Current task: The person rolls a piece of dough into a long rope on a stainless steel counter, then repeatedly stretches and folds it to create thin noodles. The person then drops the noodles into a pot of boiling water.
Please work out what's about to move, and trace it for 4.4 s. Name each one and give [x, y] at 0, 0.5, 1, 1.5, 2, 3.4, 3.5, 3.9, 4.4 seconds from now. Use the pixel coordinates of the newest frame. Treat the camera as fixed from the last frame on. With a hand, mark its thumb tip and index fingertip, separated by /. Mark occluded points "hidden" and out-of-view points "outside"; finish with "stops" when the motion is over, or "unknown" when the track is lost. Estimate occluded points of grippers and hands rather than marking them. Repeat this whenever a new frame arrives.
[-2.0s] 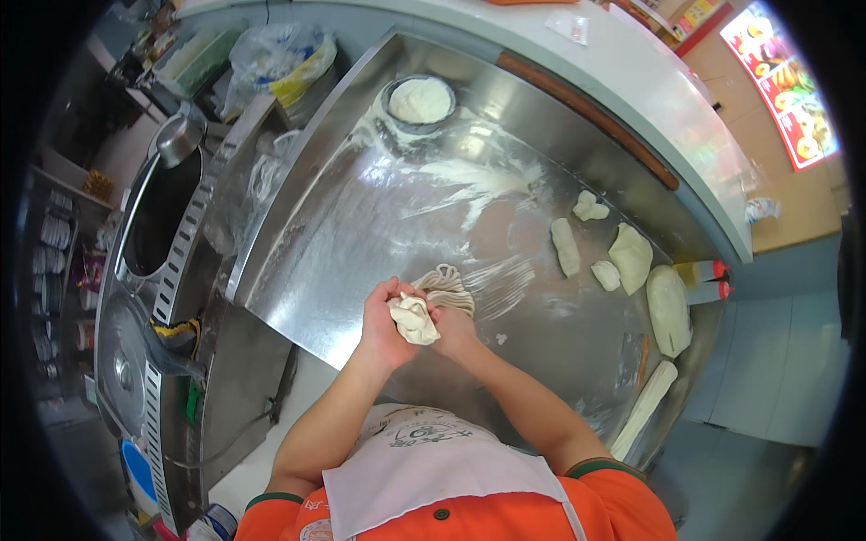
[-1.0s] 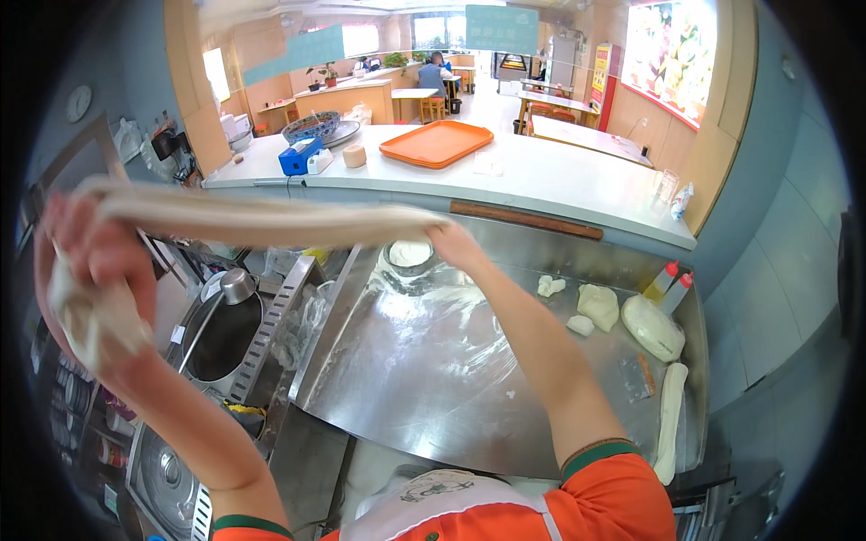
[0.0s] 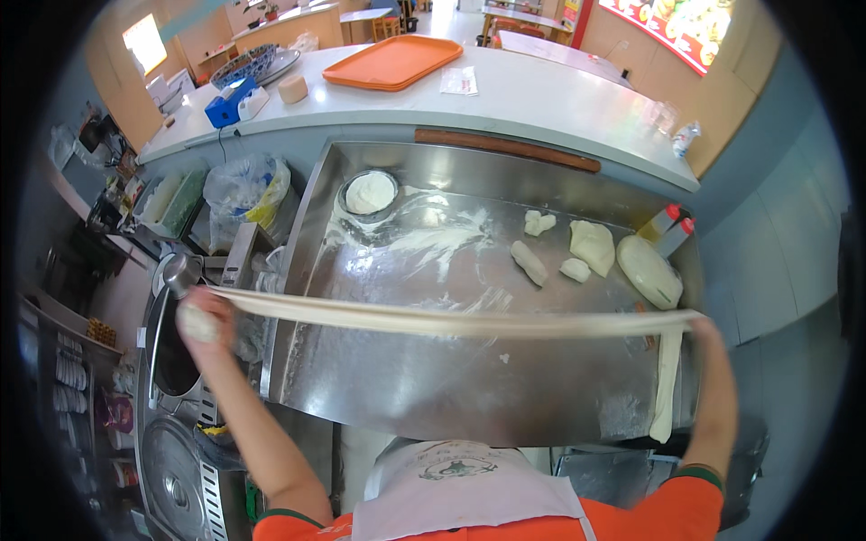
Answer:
bundle of noodle dough strands: [453, 323] [393, 274] [379, 320] [429, 345] [423, 348] [429, 329] [423, 325] [274, 298] [363, 330]
left hand: [190, 286]/[190, 294] [262, 400]/[265, 403] [254, 462]/[264, 458] [334, 424]/[337, 410] [387, 380]/[409, 369] [375, 330]/[381, 335] [364, 317]/[370, 320] [148, 278]/[159, 310] [244, 318]/[251, 350]
right hand: [677, 316]/[681, 311] [514, 223]/[515, 212] [483, 237]/[481, 229] [475, 252]/[467, 254] [413, 394]/[402, 384] [423, 365]/[423, 362] [410, 343]/[413, 345] [352, 300]/[358, 301] [421, 304]/[416, 302]

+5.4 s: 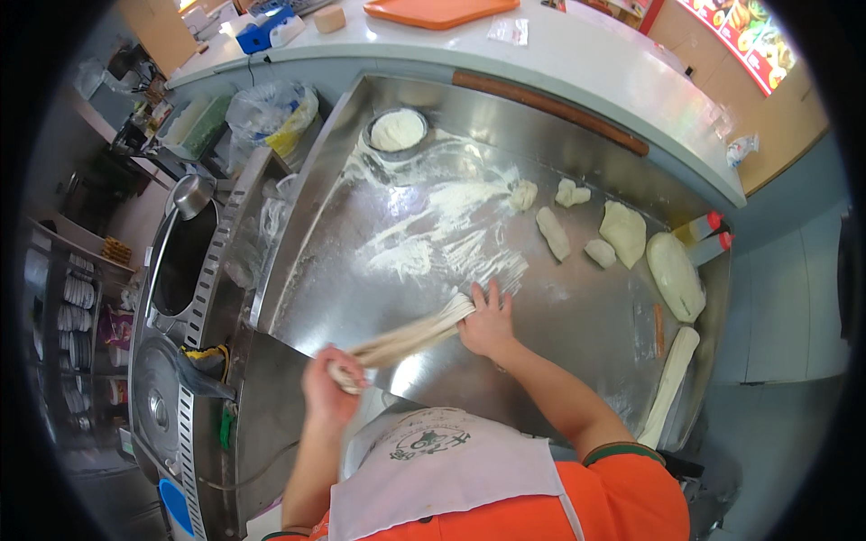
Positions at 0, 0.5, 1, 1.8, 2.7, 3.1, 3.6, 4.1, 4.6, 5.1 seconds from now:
bundle of noodle dough strands: [406, 339] [204, 293] [196, 134] [383, 270] [445, 303] [483, 313] [458, 303] [461, 303] [445, 316] [453, 312]
right hand: [461, 323]/[465, 302] [413, 258]/[413, 243] [474, 172]/[483, 153] [512, 205]/[505, 185] [585, 195]/[592, 188] [637, 161]/[641, 157] [578, 204]/[574, 203] [426, 343]/[417, 330] [422, 368]/[415, 363] [446, 375]/[439, 353]

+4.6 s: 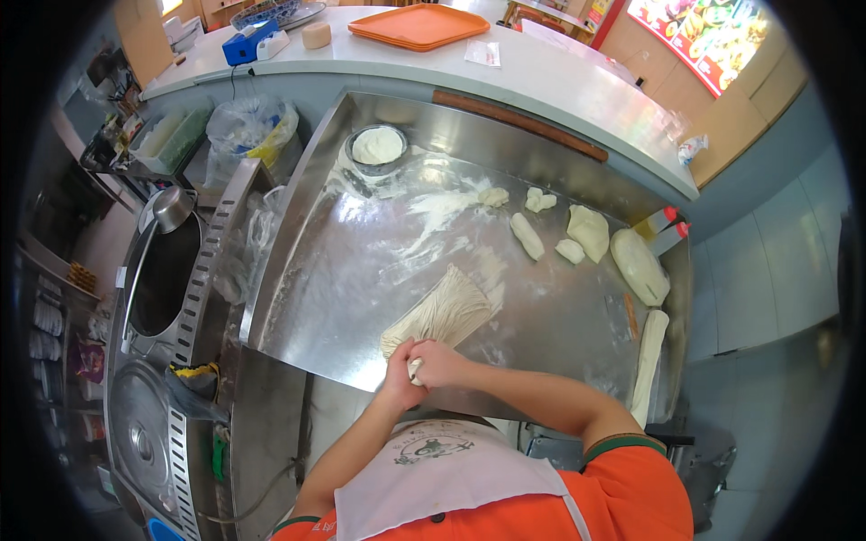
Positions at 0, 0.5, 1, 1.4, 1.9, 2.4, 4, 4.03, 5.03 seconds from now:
bundle of noodle dough strands: [438, 316] [446, 311] [448, 296] [262, 301] [288, 205] [442, 288] [445, 285] [445, 302] [363, 518]
left hand: [405, 342]/[428, 339] [415, 332]/[425, 337] [377, 272]/[386, 281] unknown
right hand: [422, 368]/[413, 365] [446, 372]/[437, 352] [407, 364]/[401, 330] [378, 327]/[366, 277] [491, 252]/[470, 237] [538, 257]/[539, 248] [594, 240]/[588, 221] [577, 243]/[572, 225] [557, 189]/[511, 182]

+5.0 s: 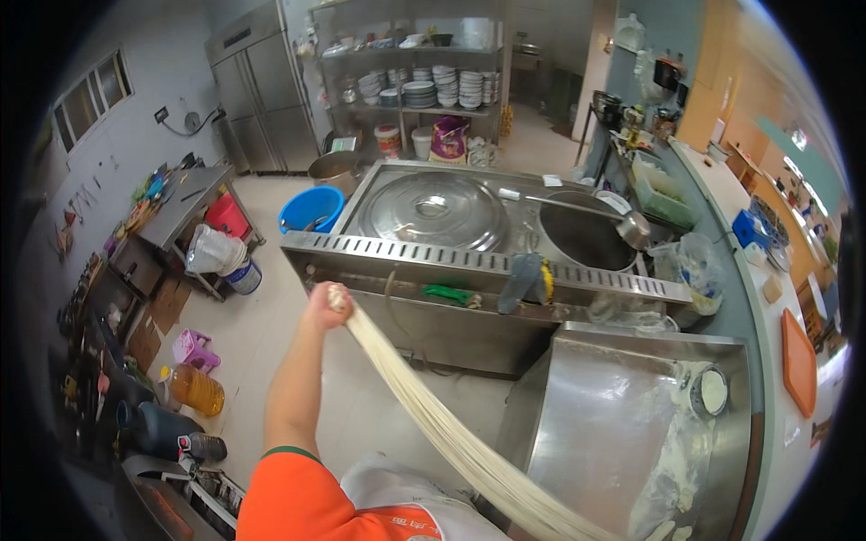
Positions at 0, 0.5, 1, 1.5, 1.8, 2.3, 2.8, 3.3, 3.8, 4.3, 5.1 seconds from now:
bundle of noodle dough strands: [453, 440] [356, 423] [278, 301] [274, 247] [263, 194] [263, 244] [272, 202] [383, 176] [435, 242] stops
large round steel pot lid: [433, 210] [433, 210] [433, 210] [433, 210] [433, 210] [433, 210] [442, 234] [471, 93] [487, 90] [398, 147] [547, 133]
small stub of noodle dough: hidden hidden hidden hidden hidden hidden hidden hidden [322, 189] [271, 198] hidden
left hand: [336, 285]/[334, 288] [238, 323]/[238, 329] [233, 249]/[238, 250] [222, 178]/[229, 181] [211, 226]/[210, 216] [263, 198]/[268, 190] [293, 156]/[296, 150] [369, 136]/[372, 130] [309, 192]/[314, 192] [264, 204]/[264, 204] [286, 276]/[288, 280]
right hand: [717, 527]/[715, 497] [487, 430]/[454, 407] [253, 258]/[249, 268] [230, 199]/[228, 208] [201, 146]/[205, 143] [288, 229]/[297, 234] [456, 206]/[460, 211] [465, 84]/[475, 91] [465, 83]/[474, 85] [343, 153]/[350, 159] [544, 113]/[553, 133]

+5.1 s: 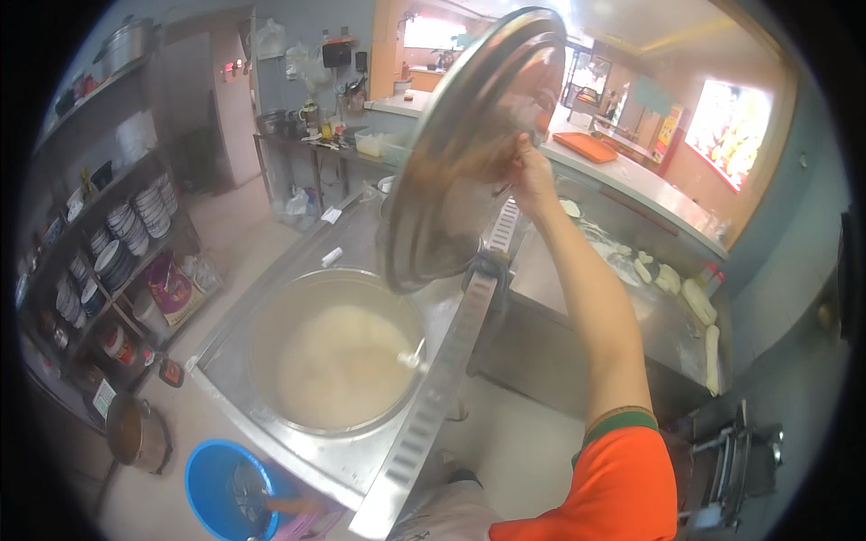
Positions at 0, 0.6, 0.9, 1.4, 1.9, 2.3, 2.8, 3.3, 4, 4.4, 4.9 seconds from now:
large round steel pot lid: [474, 151] [479, 188] [473, 192] [489, 180] [490, 185] [473, 181] [495, 168] stops
left hand: outside [392, 512]/[390, 513] [403, 513]/[401, 512] outside/[399, 536] [437, 530]/[442, 534] outside [433, 530]/[443, 533] [450, 437]/[464, 431] outside outside outside
right hand: [524, 135]/[511, 147] [502, 171]/[497, 185] [499, 176]/[491, 187] [499, 211]/[509, 198] [446, 236]/[489, 209] [431, 248]/[469, 222] [471, 224]/[491, 210] [500, 387]/[482, 370] [531, 435]/[532, 440] outside [156, 504]/[160, 501]

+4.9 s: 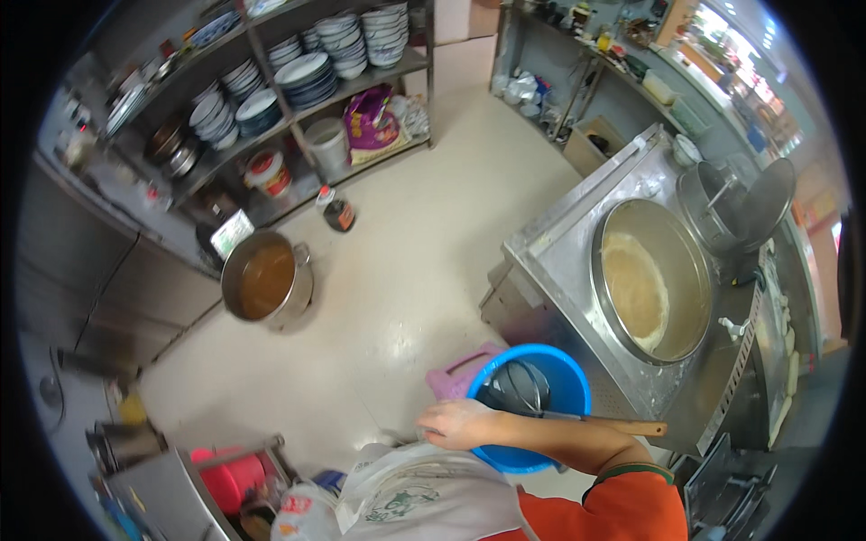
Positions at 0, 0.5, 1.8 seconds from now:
left hand: [339, 522]/[338, 517] [280, 259]/[282, 259] [457, 68]/[454, 66]
right hand: [430, 435]/[426, 426] [471, 271]/[477, 273] [623, 39]/[624, 44]

